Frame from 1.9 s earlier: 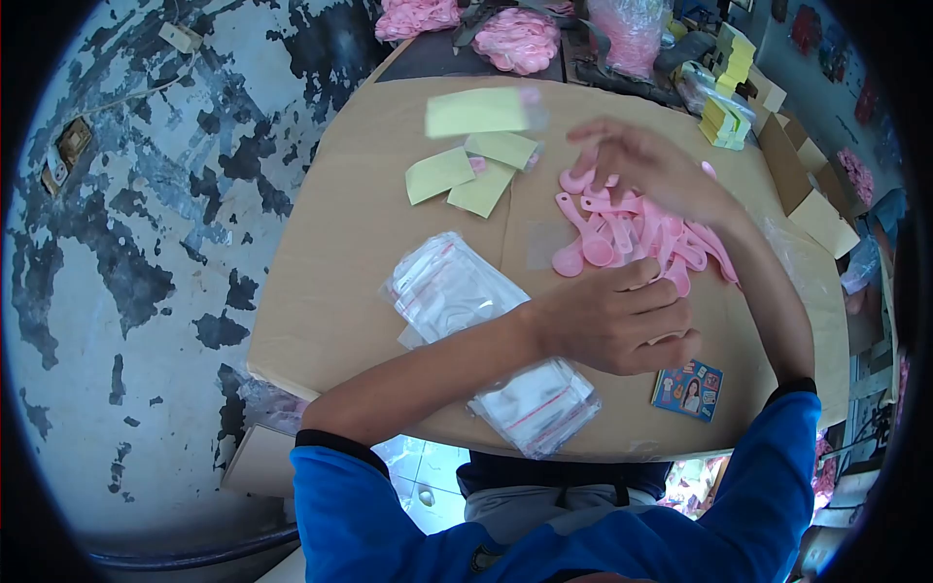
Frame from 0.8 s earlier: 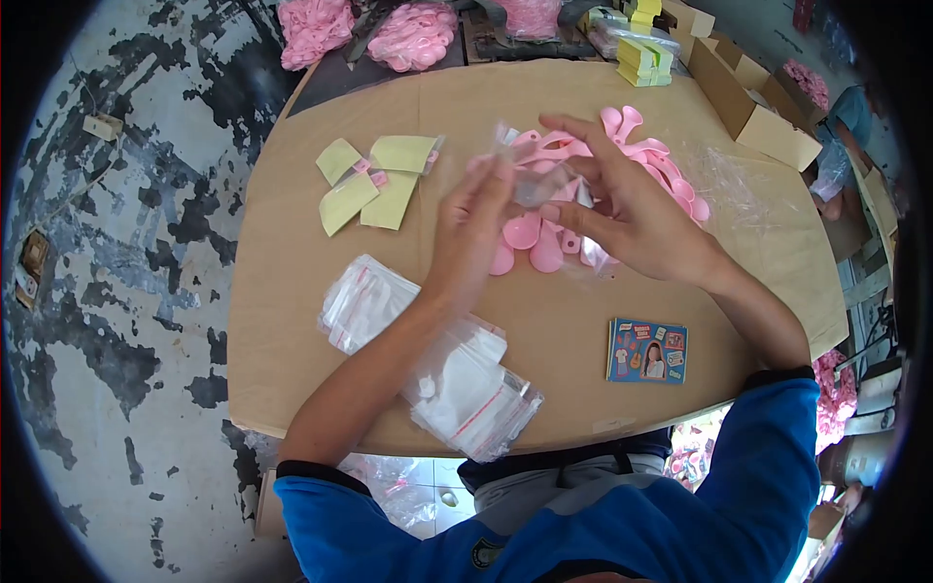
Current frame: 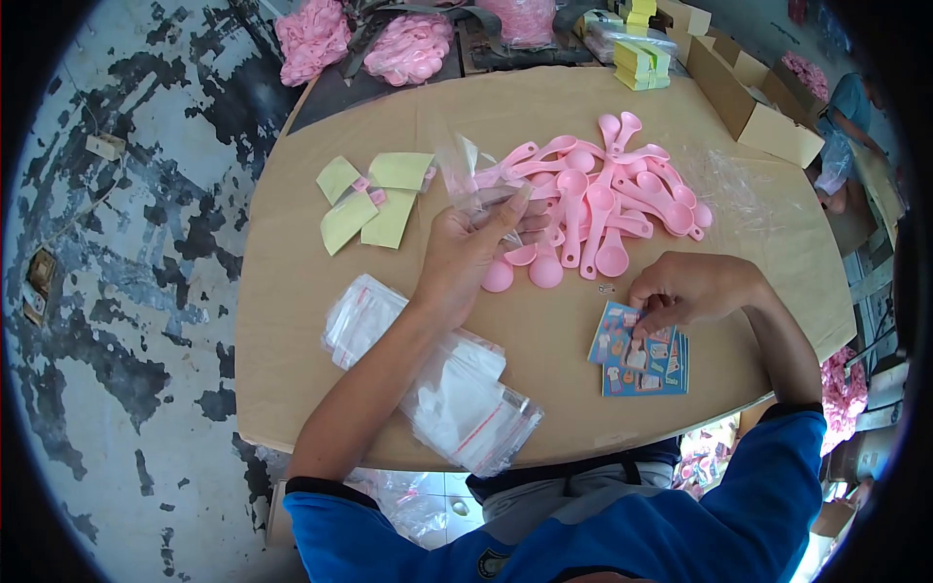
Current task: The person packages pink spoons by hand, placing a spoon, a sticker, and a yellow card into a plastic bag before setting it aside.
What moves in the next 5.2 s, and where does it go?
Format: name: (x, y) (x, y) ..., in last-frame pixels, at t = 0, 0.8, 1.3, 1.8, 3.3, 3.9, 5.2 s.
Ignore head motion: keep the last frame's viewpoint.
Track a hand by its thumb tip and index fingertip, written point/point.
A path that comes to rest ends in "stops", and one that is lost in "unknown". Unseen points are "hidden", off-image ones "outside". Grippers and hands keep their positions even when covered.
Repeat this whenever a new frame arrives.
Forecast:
clear plastic bag: (478, 178) (494, 220) (494, 197) (467, 196) (458, 189) (591, 143) (571, 259)
blue sticker card with yellow back: (630, 338) (565, 228) (504, 193) (455, 200) (441, 193) (558, 152) (577, 291)
pink plastic spoon: hidden hidden hidden hidden (566, 177) (633, 146) (553, 242)
left hand: (521, 192)/(529, 195) (536, 209)/(540, 198) (502, 186)/(513, 149) (500, 190)/(488, 152) (437, 163)/(459, 140) (433, 168)/(469, 167) (525, 204)/(536, 190)
right hand: (642, 342)/(641, 328) (573, 238)/(561, 230) (538, 202)/(524, 202) (567, 162)/(554, 177) (591, 172)/(573, 165) (657, 123)/(660, 120) (575, 194)/(560, 154)

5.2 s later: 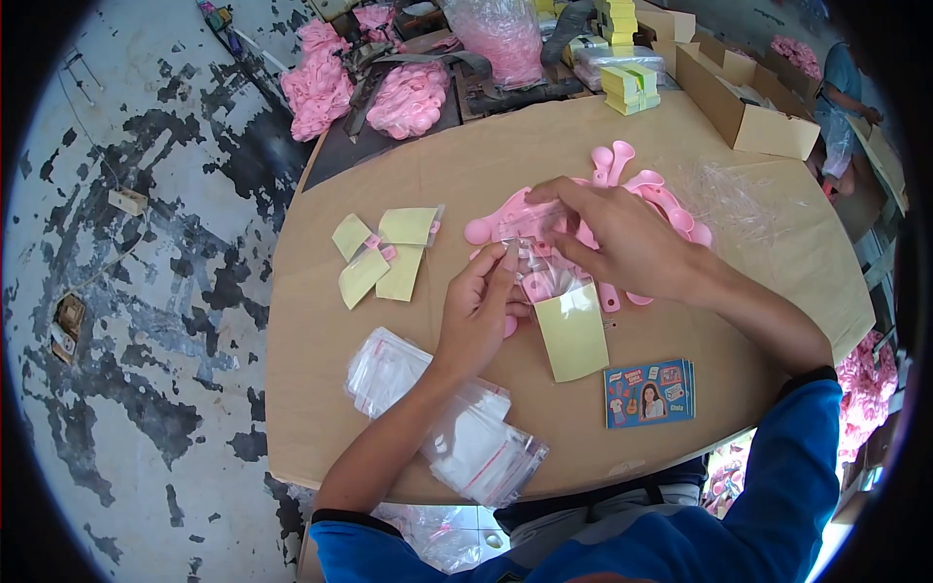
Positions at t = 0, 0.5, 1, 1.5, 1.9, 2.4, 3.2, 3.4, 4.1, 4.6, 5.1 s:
clear plastic bag: (561, 303) (556, 336) (554, 335) (553, 347) (559, 319) (582, 308) (558, 320) (562, 319) (561, 323) stops
blue sticker card with yellow back: (571, 332) (554, 363) (552, 359) (549, 371) (567, 333) (582, 334) (560, 335) (563, 331) (563, 334) stops
pink plastic spoon: (544, 289) (540, 306) (537, 303) (548, 312) (531, 287) (556, 288) (537, 281) (537, 281) hidden hidden hidden
left hand: (514, 256)/(527, 239) (526, 275)/(529, 243) (522, 268)/(531, 242) (532, 292)/(540, 254) (513, 259)/(518, 229) (539, 279)/(549, 268) (520, 266)/(532, 251) (530, 267)/(540, 253) (525, 283)/(547, 278) (522, 289)/(543, 288) (548, 294)/(530, 293)
right hand: (558, 241)/(541, 205) (548, 254)/(544, 234) (551, 257)/(548, 235) (559, 269)/(563, 251) (760, 125)/(758, 131) (650, 235)/(630, 226) (564, 276)/(540, 266) (569, 267)/(548, 260) (598, 279)/(573, 284) (607, 286)/(580, 299) (606, 285)/(582, 285)

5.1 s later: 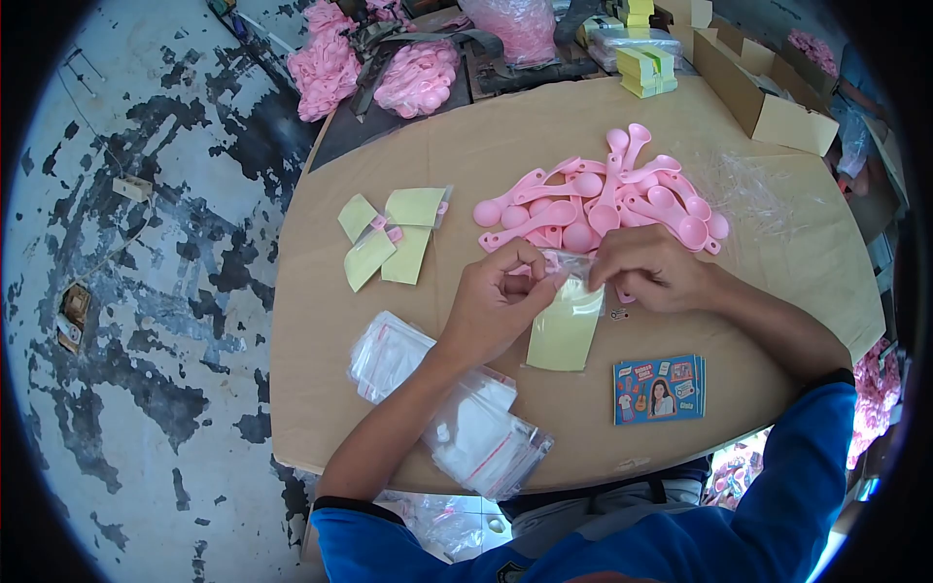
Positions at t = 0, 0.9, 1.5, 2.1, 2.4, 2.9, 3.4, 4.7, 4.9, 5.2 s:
clear plastic bag: (566, 313) (542, 200) (392, 277) stops
blue sticker card with yellow back: (566, 325) (544, 215) (391, 281) stops
clear plastic bag: hidden hidden hidden (393, 385) (388, 390) (401, 385) (399, 219) (483, 250) (483, 239) (489, 245)
blue sticker card with yellow back: (657, 389) (657, 389) (657, 389) (657, 389) (657, 389) (657, 389) (657, 389) (614, 275) (603, 276) (593, 276)
left hand: (558, 282)/(539, 281) (547, 318)/(560, 318) (587, 411)/(579, 406) (597, 413)/(593, 405) (595, 409)/(591, 401) (598, 436)/(594, 429) (518, 353)/(472, 317) (509, 240)/(519, 232) (509, 235)/(523, 229) (526, 240)/(533, 227)
right hand: (620, 274)/(595, 273) (483, 213)/(484, 199) (420, 393)/(462, 372) (436, 411)/(463, 390) (421, 422)/(439, 390) (438, 397)/(436, 393) (399, 208)/(399, 218) (633, 270)/(620, 269) (623, 276)/(610, 274) (617, 280)/(603, 277)

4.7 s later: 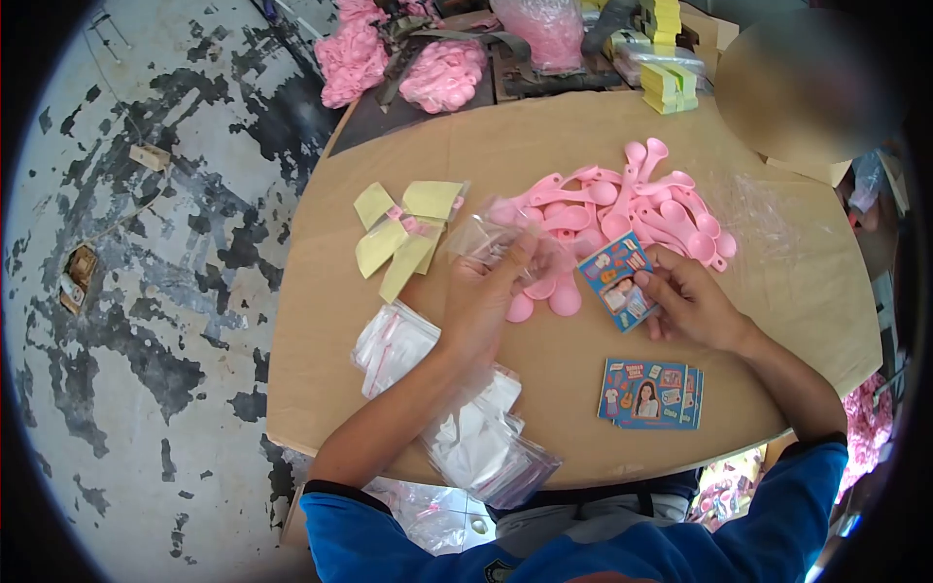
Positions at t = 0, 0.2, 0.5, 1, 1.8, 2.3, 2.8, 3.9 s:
clear plastic bag: (499, 245) (500, 235) (505, 240) (518, 245) (510, 263) (507, 256) (490, 248) (560, 238)
blue sticker card with yellow back: (622, 281) (612, 281) (603, 280) (580, 281) (505, 265) (492, 257) (483, 249) (569, 274)
pink plastic spoon: hidden hidden hidden hidden hidden hidden (665, 215) (548, 223)
left hand: (526, 236)/(535, 231) (526, 231)/(539, 228) (543, 237)/(549, 227) (561, 261)/(565, 244) (552, 270)/(536, 226) (551, 256)/(526, 214) (522, 241)/(499, 205) (582, 292)/(583, 263)
right hand: (641, 277)/(628, 276) (632, 282)/(619, 279) (625, 285)/(612, 282) (605, 302)/(589, 294) (619, 275)/(610, 271) (654, 209)/(640, 194) (679, 224)/(661, 217) (584, 156)/(580, 141)

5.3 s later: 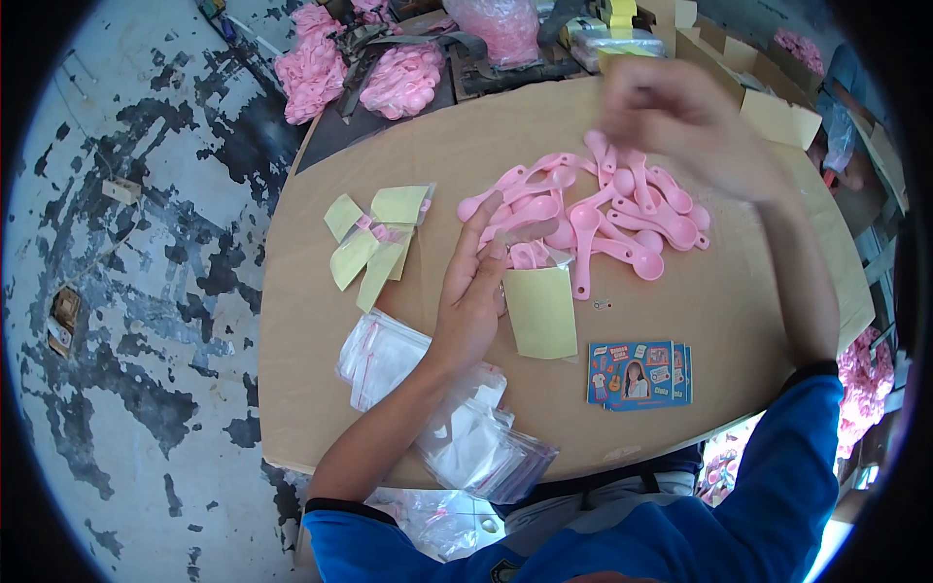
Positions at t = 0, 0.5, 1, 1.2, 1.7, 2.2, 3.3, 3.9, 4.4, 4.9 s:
clear plastic bag: (539, 296) (552, 280) (541, 288) (532, 302) (542, 310) (558, 302) (574, 277) (380, 242) stops
blue sticker card with yellow back: (541, 310) (552, 309) (543, 309) (531, 319) (540, 324) (558, 310) (576, 289) (377, 241) stops
pink plastic spoon: (528, 257) (537, 255) (542, 253) (532, 258) (538, 266) hidden hidden (418, 236) stops
clear plastic bag: hidden hidden hidden hidden hidden hidden hidden (437, 450) (441, 416) (561, 310)
left hand: (501, 243)/(512, 199) (506, 240)/(532, 238) (523, 245)/(542, 239) (518, 246)/(536, 233) (527, 250)/(539, 239) (532, 254)/(543, 248) (550, 318)/(535, 306) (495, 356)/(482, 342) (435, 327)/(433, 330) (559, 283)/(574, 261)
right hand: (619, 124)/(623, 132) (718, 126)/(693, 101) (562, 268)/(544, 242) (562, 274)/(540, 240) (561, 263)/(544, 252) (583, 246)/(558, 233) (570, 253)/(573, 252) (473, 437)/(458, 408) (486, 314)/(478, 314) (602, 307)/(609, 309)

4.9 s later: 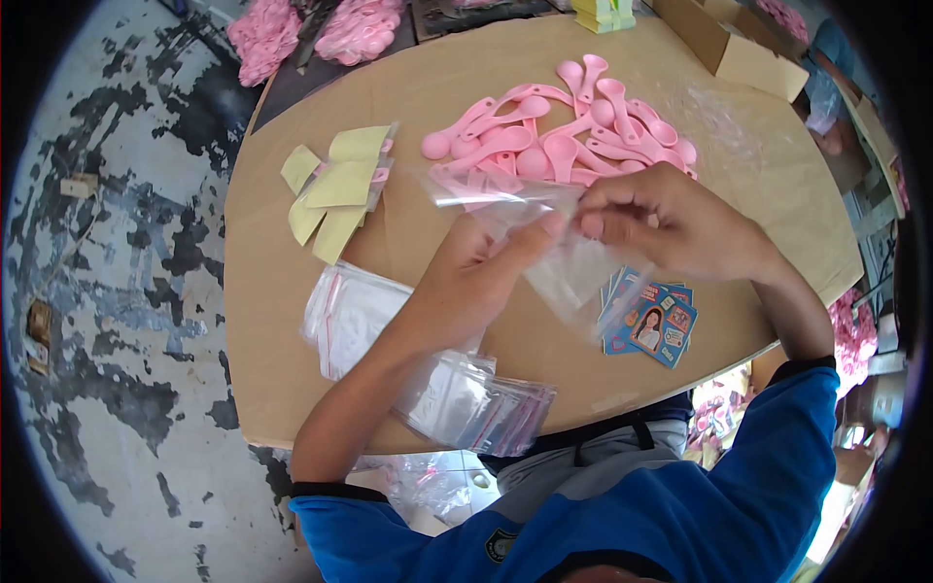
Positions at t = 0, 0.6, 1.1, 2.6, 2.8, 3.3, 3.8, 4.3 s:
clear plastic bag: (547, 240) (459, 184) (400, 175) (471, 202) (445, 190) (423, 193) (439, 186) (574, 57)
blue sticker card with yellow back: (652, 319) (602, 207) (561, 213) (454, 201) (431, 194) (426, 192) (423, 185) (534, 77)
pink plastic spoon: hidden hidden hidden hidden (617, 145) (570, 170) (596, 142) (623, 39)
left hand: (546, 206)/(558, 187) (481, 166)/(489, 162) (484, 157)/(488, 143) (534, 195)/(499, 144) (504, 181)/(458, 137) (493, 170)/(458, 127) (477, 163)/(445, 121) (450, 152)/(461, 125)
right hand: (595, 235)/(601, 239) (605, 203)/(602, 201) (578, 224)/(568, 217) (608, 185)/(595, 164) (630, 144)/(621, 133) (621, 152)/(602, 162) (639, 127)/(623, 128) (646, 17)/(637, 16)

